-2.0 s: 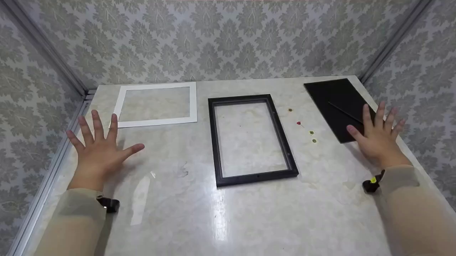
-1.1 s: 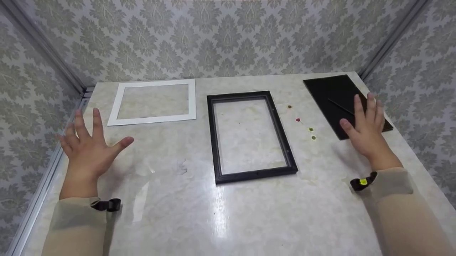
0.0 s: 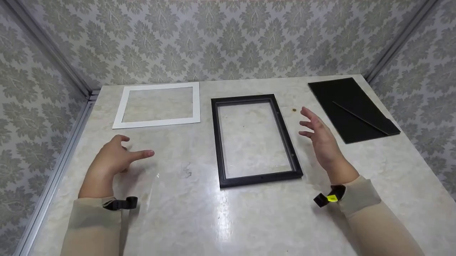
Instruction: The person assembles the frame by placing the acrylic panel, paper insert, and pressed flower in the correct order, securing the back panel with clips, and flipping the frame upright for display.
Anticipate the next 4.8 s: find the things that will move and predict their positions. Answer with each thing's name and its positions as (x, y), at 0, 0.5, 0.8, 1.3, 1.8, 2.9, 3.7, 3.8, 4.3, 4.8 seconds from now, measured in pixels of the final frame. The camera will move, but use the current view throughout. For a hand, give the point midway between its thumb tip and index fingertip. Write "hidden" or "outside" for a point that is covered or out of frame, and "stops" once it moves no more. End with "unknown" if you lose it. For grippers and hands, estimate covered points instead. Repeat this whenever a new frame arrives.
clear acrylic panel: (161, 179) (161, 179) (161, 179) (162, 180) (164, 175) (167, 143) (182, 132) (187, 132) (212, 121) (243, 127)
left hand: (137, 144) (148, 168) (148, 167) (144, 161) (140, 164) (127, 122) (142, 111) (147, 111) (173, 108) (200, 110)
right hand: (300, 111) (284, 137) (283, 139) (283, 140) (283, 144) stops

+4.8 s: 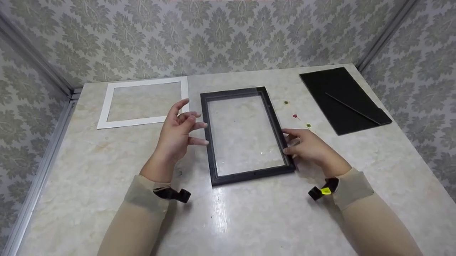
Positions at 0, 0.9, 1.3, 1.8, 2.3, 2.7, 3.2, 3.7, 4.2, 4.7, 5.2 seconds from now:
clear acrylic panel: (233, 122) (243, 129) stops
left hand: (188, 107) (206, 116) (206, 122) (207, 127) (207, 130) stops
right hand: (277, 139) (275, 139) (276, 139) (276, 138) (276, 139) (276, 139) (284, 130) (309, 120) (307, 130) stops

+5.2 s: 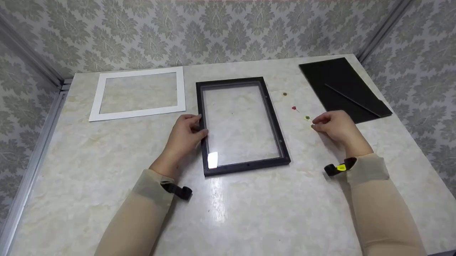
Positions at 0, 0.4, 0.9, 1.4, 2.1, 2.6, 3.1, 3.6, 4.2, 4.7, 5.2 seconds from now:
white paper mat insert: (140, 93) (140, 93) (140, 93) (140, 93) (140, 93) (140, 93) (140, 93) (140, 93) (140, 93) (140, 92) (132, 88)
white pressed daisy: (311, 126) (311, 126) (312, 126) (313, 125) (291, 113) (269, 109) (291, 122) (292, 125) hidden hidden hidden
left hand: (200, 122) (200, 122) (200, 122) (200, 122) (200, 122) (201, 123) (201, 123) (197, 120) (129, 102) (101, 119) (97, 110)
right hand: (308, 124) (308, 124) (310, 124) (311, 123) (289, 110) (268, 106) (289, 119) (287, 119) (270, 124) stops

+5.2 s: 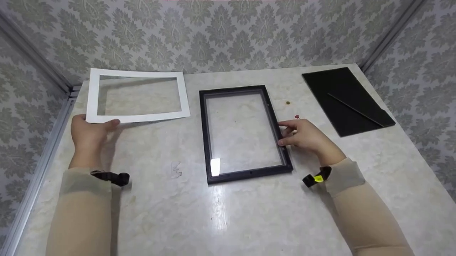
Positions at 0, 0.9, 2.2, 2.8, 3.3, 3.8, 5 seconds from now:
white paper mat insert: (138, 96) (151, 91) (241, 127) (243, 129) stops
left hand: (104, 116) (102, 109) (200, 97) (205, 108) (205, 112) (203, 115) (202, 121)
right hand: (273, 132) (273, 132) (274, 132) (274, 133) (274, 132) (274, 132) (307, 122)

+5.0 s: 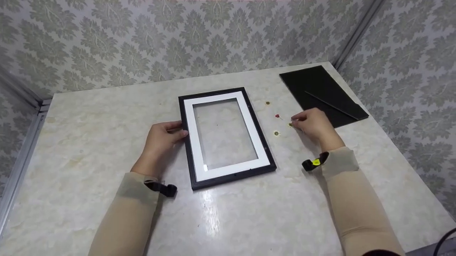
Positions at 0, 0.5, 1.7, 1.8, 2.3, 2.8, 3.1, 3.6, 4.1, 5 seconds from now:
white pressed daisy: (291, 124) (290, 123) (246, 106) (242, 105) (228, 113) stops
right hand: (287, 120) (287, 121) (245, 103) (240, 103) (227, 109) (227, 107) (236, 102) (263, 103) (274, 115) (273, 132)

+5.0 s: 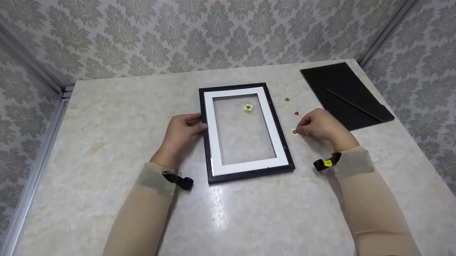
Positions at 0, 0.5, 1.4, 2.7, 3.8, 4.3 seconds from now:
white pressed daisy: (294, 132) (295, 131) (273, 118) (223, 114) stops
right hand: (292, 130) (293, 129) (272, 116) (223, 111) (269, 96) (290, 101)

